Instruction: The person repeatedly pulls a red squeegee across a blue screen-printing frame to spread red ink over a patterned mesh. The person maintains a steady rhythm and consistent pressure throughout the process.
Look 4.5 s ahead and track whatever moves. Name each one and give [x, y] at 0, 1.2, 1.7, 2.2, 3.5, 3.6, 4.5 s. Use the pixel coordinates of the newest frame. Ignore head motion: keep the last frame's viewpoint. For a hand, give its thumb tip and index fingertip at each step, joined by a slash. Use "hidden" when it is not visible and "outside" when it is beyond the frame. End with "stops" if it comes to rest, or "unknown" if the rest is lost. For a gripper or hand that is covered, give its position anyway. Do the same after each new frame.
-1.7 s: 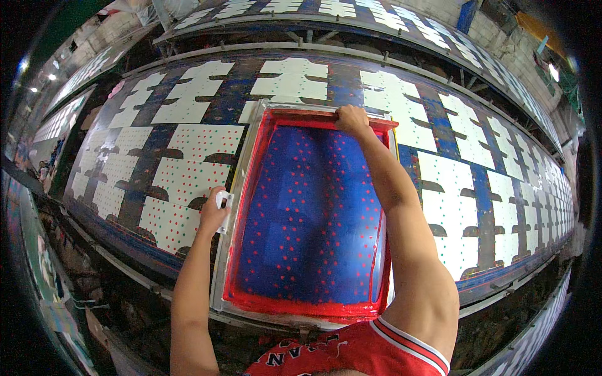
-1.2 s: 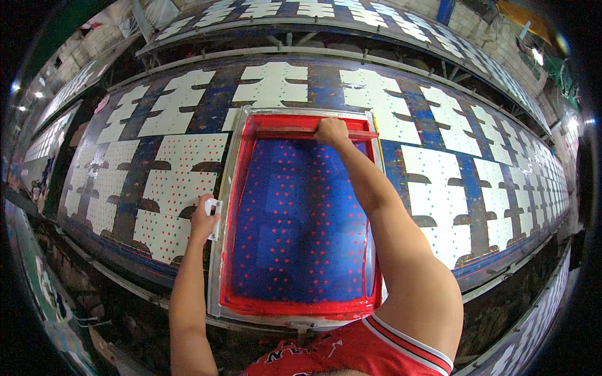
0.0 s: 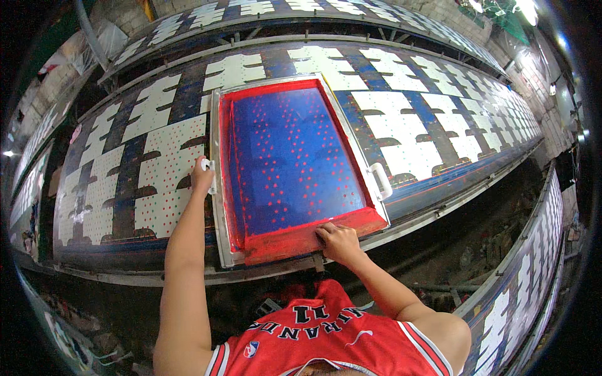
blue mesh screen-printing frame: [292, 162] [291, 157] [291, 156] [315, 139] [373, 131] [372, 132] [394, 135]
red squeegee: [315, 236] [310, 241] [310, 241] [337, 222] [395, 208] [395, 209] [412, 208]
left hand: [211, 172]/[204, 157] [204, 176]/[195, 174] [204, 177]/[197, 176] [213, 146]/[208, 148] [286, 145]/[282, 141] [286, 145]/[282, 141] [321, 147]/[318, 144]
right hand: [321, 243]/[320, 232] [372, 174]/[373, 169] [373, 175]/[374, 169] [396, 157]/[394, 151] [430, 155]/[427, 151] [429, 155]/[426, 151] [447, 155]/[444, 154]

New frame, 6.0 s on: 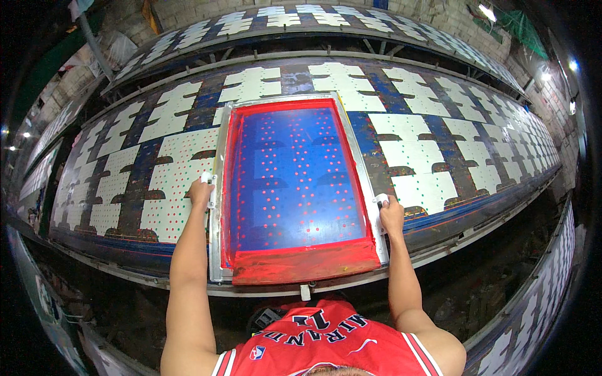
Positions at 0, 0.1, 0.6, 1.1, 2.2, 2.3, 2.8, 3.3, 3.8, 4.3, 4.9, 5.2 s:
blue mesh screen-printing frame: [293, 180] [294, 180] [295, 181] [294, 179] [295, 186] [295, 186] [290, 179] [285, 180] [282, 176] [289, 178] [294, 177] [298, 183]
red squeegee: [306, 263] [306, 262] [307, 261] [310, 262] [319, 264] [317, 252] [304, 172] [294, 118] [291, 105] [296, 129] [307, 219] [310, 263]
left hand: [213, 186]/[208, 183] [212, 186]/[208, 182] [214, 185]/[209, 181] [217, 185]/[211, 183] [217, 188]/[211, 172] [216, 190]/[211, 174] [215, 190]/[208, 175] [214, 194]/[207, 180] [214, 195]/[207, 181] [215, 194]/[208, 179] [214, 187]/[208, 172] [215, 184]/[210, 168]
right hand: [385, 202]/[387, 197] [386, 202]/[388, 197] [386, 201]/[389, 195] [323, 284]/[315, 259] [314, 275]/[309, 260] [311, 263]/[311, 250] [303, 178]/[302, 169] [293, 119]/[295, 117] [290, 103]/[292, 101] [293, 126]/[296, 124] [304, 224]/[306, 220] [304, 272]/[308, 262]

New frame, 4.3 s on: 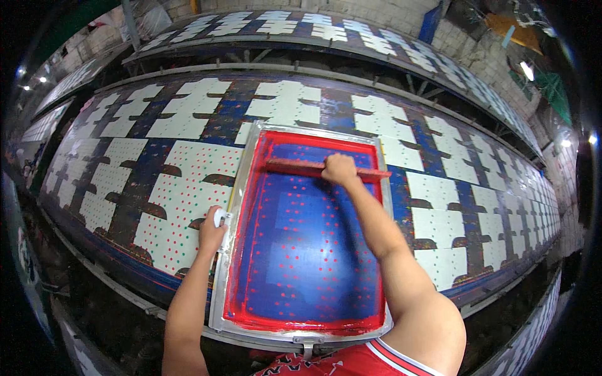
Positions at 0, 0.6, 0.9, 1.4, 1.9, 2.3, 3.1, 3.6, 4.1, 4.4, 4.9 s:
blue mesh screen-printing frame: [310, 227] [315, 226] [318, 232] [314, 227] [322, 241] [320, 239] [385, 229] [434, 235] [437, 236] [433, 240] [420, 236]
red squeegee: [327, 170] [321, 277] [315, 321] [312, 323] [309, 326] [309, 326] [381, 319] [433, 310] stops
left hand: [224, 227]/[219, 208] [225, 217]/[221, 198] [226, 214]/[223, 194] [223, 211]/[220, 192] [218, 213]/[215, 193] [216, 215]/[212, 206] [272, 203]/[267, 191] [356, 231]/[347, 225] [362, 233]/[353, 227] stops
right hand: [328, 170]/[331, 168] [319, 287]/[322, 283] [309, 333]/[315, 325] [310, 344]/[311, 327] [395, 291]/[408, 278] [401, 283]/[402, 275] [448, 271]/[447, 265] [476, 269]/[475, 266] [475, 269]/[475, 266] [473, 270]/[473, 267] [451, 320]/[451, 308]

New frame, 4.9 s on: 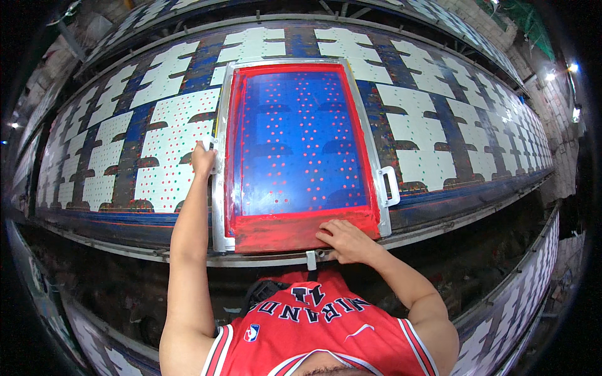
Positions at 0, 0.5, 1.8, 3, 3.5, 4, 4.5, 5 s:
red squeegee: [307, 230] [309, 230] [310, 191] [295, 63] [299, 92] [310, 180] [312, 232] [312, 233]
right hand: [331, 252]/[322, 233] [334, 247]/[318, 228] [319, 197]/[319, 191] [299, 66]/[301, 63] [305, 95]/[307, 92] [316, 184]/[317, 179] [321, 240]/[317, 227] [325, 249]/[317, 228]

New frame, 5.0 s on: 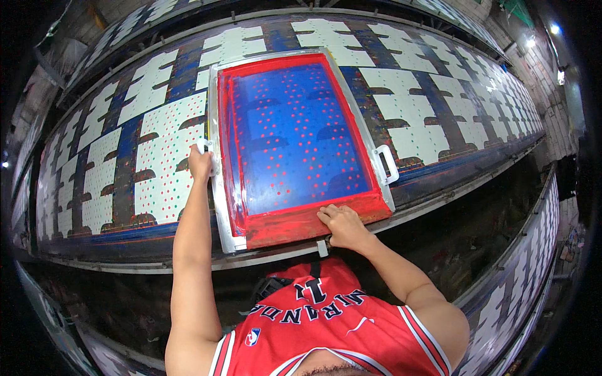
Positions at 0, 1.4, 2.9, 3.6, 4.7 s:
blue mesh screen-printing frame: [292, 139] [388, 109] [411, 121] [398, 123] [399, 125]
red squeegee: [318, 221] [416, 186] [432, 183] [431, 176] [414, 149]
left hand: [209, 153]/[201, 148] [295, 119]/[279, 110] [336, 128]/[322, 123] [339, 127]/[325, 122] [342, 128]/[327, 123]
right hand: [333, 234]/[322, 215] [450, 133]/[450, 133] [458, 153]/[459, 142] [449, 177]/[442, 163] [425, 154]/[425, 150]

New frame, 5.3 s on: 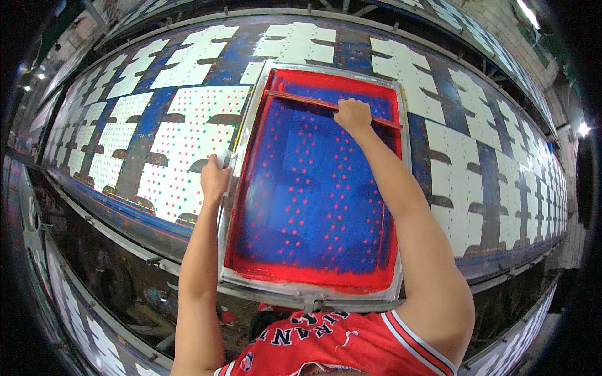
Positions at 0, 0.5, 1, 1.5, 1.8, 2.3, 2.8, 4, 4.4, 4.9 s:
blue mesh screen-printing frame: [320, 179] [322, 173] [322, 175] [323, 174] [324, 172] [324, 175] [328, 177] [330, 186] [376, 173] [444, 191]
red squeegee: [334, 108] [343, 79] [343, 88] [337, 161] [329, 222] [318, 271] [319, 272] [312, 272] [353, 267] [426, 270]
left hand: [227, 167]/[217, 160] [225, 170]/[215, 166] [226, 170]/[216, 165] [229, 165]/[218, 159] [229, 162]/[220, 156] [229, 160]/[222, 151] [233, 160]/[222, 152] [223, 158]/[216, 147] [249, 122]/[240, 113] [353, 170]/[344, 164]
right hand: [340, 114]/[344, 111] [345, 86]/[353, 80] [350, 93]/[354, 88] [349, 168]/[351, 162] [340, 238]/[343, 230] [306, 299]/[329, 280] [305, 305]/[330, 282] [412, 229]/[406, 234] [453, 222]/[450, 223] [491, 227]/[488, 224]

